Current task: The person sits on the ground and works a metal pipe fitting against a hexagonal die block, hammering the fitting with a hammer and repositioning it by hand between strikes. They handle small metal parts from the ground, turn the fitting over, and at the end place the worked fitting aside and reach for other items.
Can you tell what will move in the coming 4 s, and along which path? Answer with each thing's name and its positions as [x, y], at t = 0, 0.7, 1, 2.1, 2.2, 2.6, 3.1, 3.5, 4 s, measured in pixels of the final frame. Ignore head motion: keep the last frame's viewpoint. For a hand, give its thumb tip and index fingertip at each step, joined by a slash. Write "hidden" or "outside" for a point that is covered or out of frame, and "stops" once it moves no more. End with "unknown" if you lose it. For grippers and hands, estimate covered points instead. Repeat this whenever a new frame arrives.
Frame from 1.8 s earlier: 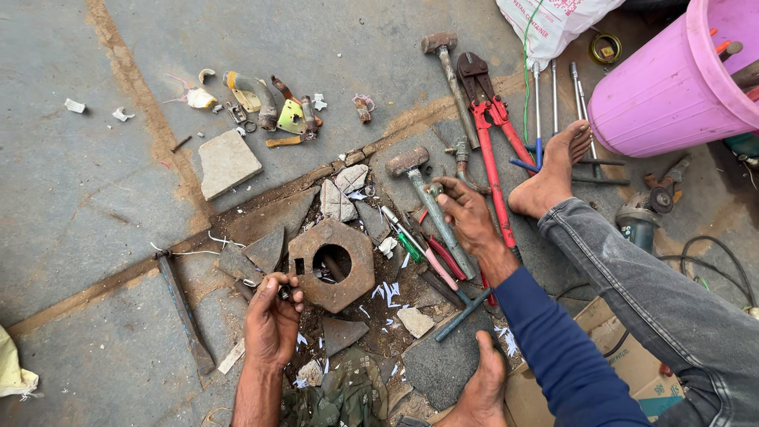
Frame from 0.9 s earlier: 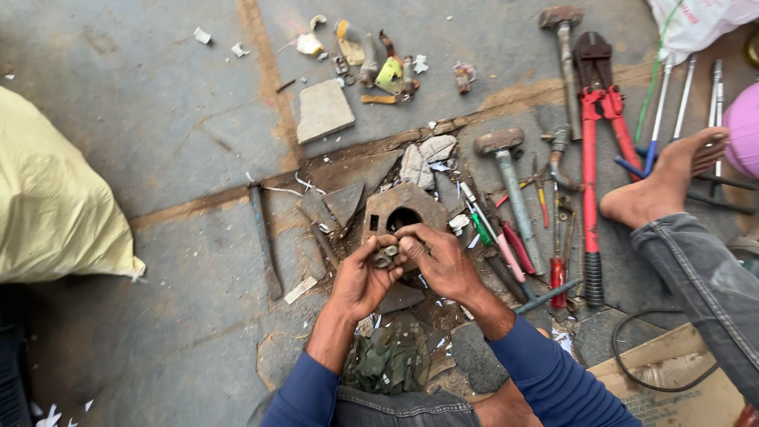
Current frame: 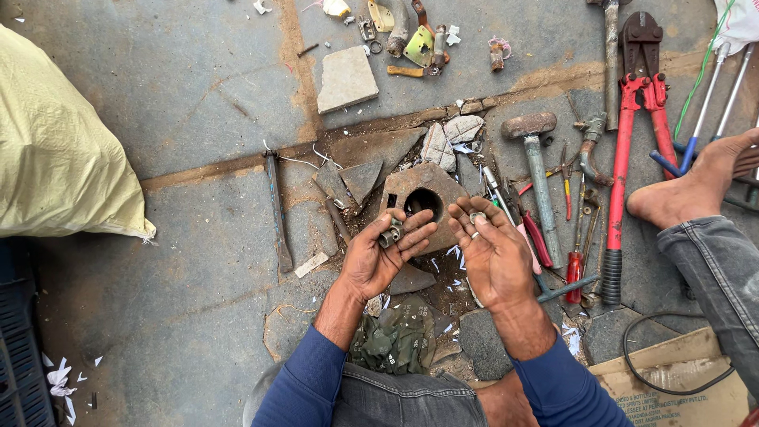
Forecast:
handful of small metal fittings: [391, 232] [405, 236] [401, 243] [433, 232] [428, 230] [461, 199] [458, 217] [454, 236] [482, 242]
left hand: [387, 214]/[402, 218] [393, 218]/[418, 216] [391, 230]/[408, 224] [427, 225]/[434, 223] [421, 220]/[430, 220] [443, 191]/[459, 182] [453, 223]/[476, 194] [446, 252]/[452, 211] [389, 220]/[401, 197]
right hand: [481, 221]/[475, 203] [516, 210]/[509, 192] [548, 196]/[558, 184] [576, 154]/[588, 149] [564, 177]/[574, 174] [514, 208]/[511, 207] [484, 204]/[463, 198] [476, 214]/[455, 207] [507, 218]/[474, 201]

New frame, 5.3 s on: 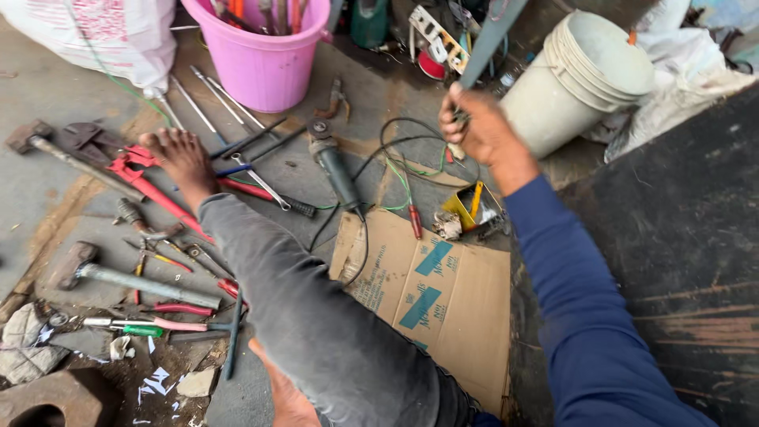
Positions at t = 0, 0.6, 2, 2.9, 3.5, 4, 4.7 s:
left hand: [139, 405]/[143, 400] [264, 350]/[269, 349] [248, 339]/[266, 338] outside outside outside outside
right hand: [456, 82]/[452, 104] [412, 220]/[411, 213] [417, 218]/[398, 213] [179, 209]/[159, 206] [171, 270]/[156, 265] [154, 266]/[140, 263] [82, 266]/[85, 254]

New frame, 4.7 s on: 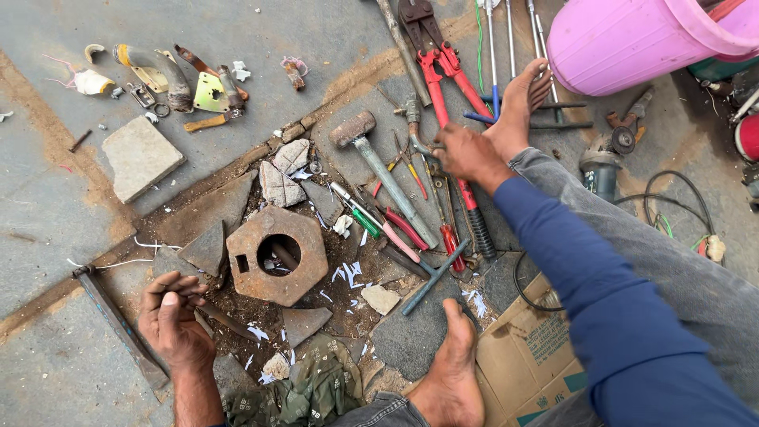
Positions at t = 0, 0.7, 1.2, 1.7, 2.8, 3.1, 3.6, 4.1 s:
bent metal pipe with valve: [414, 130] [415, 131] [314, 249] [253, 258] [282, 295] [281, 295] [293, 269] [291, 242]
left hand: [171, 295]/[174, 275] [170, 305]/[173, 284] [243, 312]/[250, 290] [243, 309]/[250, 289] [240, 327]/[241, 309] [234, 328]/[238, 312] [247, 321]/[231, 294] [242, 314]/[229, 293]
right hand: [435, 154]/[437, 142] [421, 152]/[426, 140] [319, 276]/[314, 270] [258, 353]/[255, 327] [243, 361]/[232, 332] [242, 364]/[231, 334] [271, 309]/[269, 279] [282, 251]/[278, 228]

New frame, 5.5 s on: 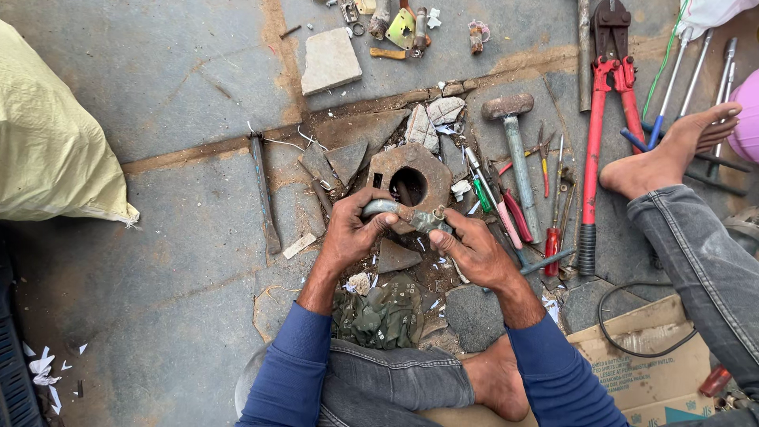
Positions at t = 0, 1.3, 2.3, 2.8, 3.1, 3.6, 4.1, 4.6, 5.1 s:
bent metal pipe with valve: [407, 215] [422, 201] [436, 216] [435, 225] [436, 224] [435, 212] [423, 190] [417, 197] [418, 201]
left hand: [398, 216]/[392, 203] [410, 221]/[408, 199] [426, 231]/[419, 202] [423, 235]/[419, 217] [428, 233]/[424, 217] [408, 217]/[409, 205] [387, 190]/[387, 180] [383, 192]/[379, 185] [384, 197]/[387, 168]
right hand: [431, 234]/[428, 230] [437, 214]/[435, 192] [483, 194]/[464, 201] [470, 199]/[446, 199] [472, 198]/[451, 198] [486, 190]/[467, 194] [457, 174]/[450, 169] [460, 195]/[453, 180] [447, 210]/[462, 168]

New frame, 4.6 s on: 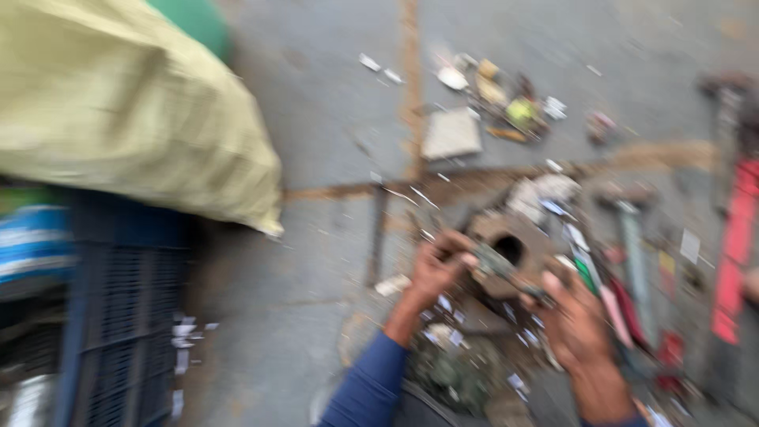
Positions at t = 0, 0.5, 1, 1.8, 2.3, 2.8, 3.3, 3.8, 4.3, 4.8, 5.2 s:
bent metal pipe with valve: [508, 273] [529, 257] [529, 256] [506, 265] [506, 269] [497, 279] [494, 281] [508, 263] [539, 260] [562, 264] [563, 256]
left hand: [474, 260]/[472, 253] [475, 265]/[482, 239] [476, 269]/[483, 251] [470, 273]/[475, 257] [484, 291]/[484, 258] [473, 279]/[472, 256] [468, 275]/[470, 256] [476, 268]/[474, 251] [457, 251]/[451, 250] [388, 241]/[377, 229] [409, 242]/[407, 227]
right hand: [553, 280]/[549, 264] [537, 291]/[560, 254] [559, 286]/[548, 268] [558, 287]/[527, 296] [553, 288]/[523, 298] [529, 296]/[498, 323] [518, 302]/[487, 308] [523, 286]/[496, 292] [559, 279]/[552, 274] [568, 280]/[560, 279] [566, 280]/[571, 280]

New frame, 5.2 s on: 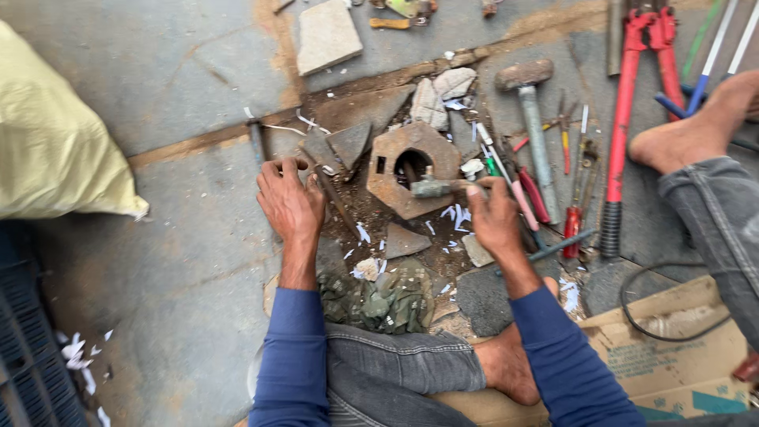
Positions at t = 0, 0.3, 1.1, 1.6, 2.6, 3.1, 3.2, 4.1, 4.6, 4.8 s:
bent metal pipe with valve: [445, 186] [449, 174] [461, 228] [461, 228] [459, 227] [458, 233] [458, 235] [483, 166] [478, 165] [476, 166]
pliers with pink and red handles: [527, 199] [527, 199] [522, 181] [522, 173] [351, 176] [358, 175] [357, 177] [383, 189] [399, 196] [394, 198]
left hand: [306, 186]/[299, 171] [335, 176]/[320, 168] [342, 175]/[329, 166] [386, 204]/[390, 196] [371, 212]/[378, 171] [381, 211]/[381, 182] [380, 213]/[378, 174] [378, 225]/[390, 210] [378, 227]/[385, 221] [371, 225]/[381, 208]
right hand: [472, 188]/[478, 185] [456, 178]/[472, 172] [518, 187]/[525, 177] [524, 181]/[528, 184] [482, 206]/[479, 197] [474, 213]/[464, 200] [470, 212]/[470, 205] [517, 172]/[512, 148] [517, 165]/[509, 153] [512, 169]/[504, 158]

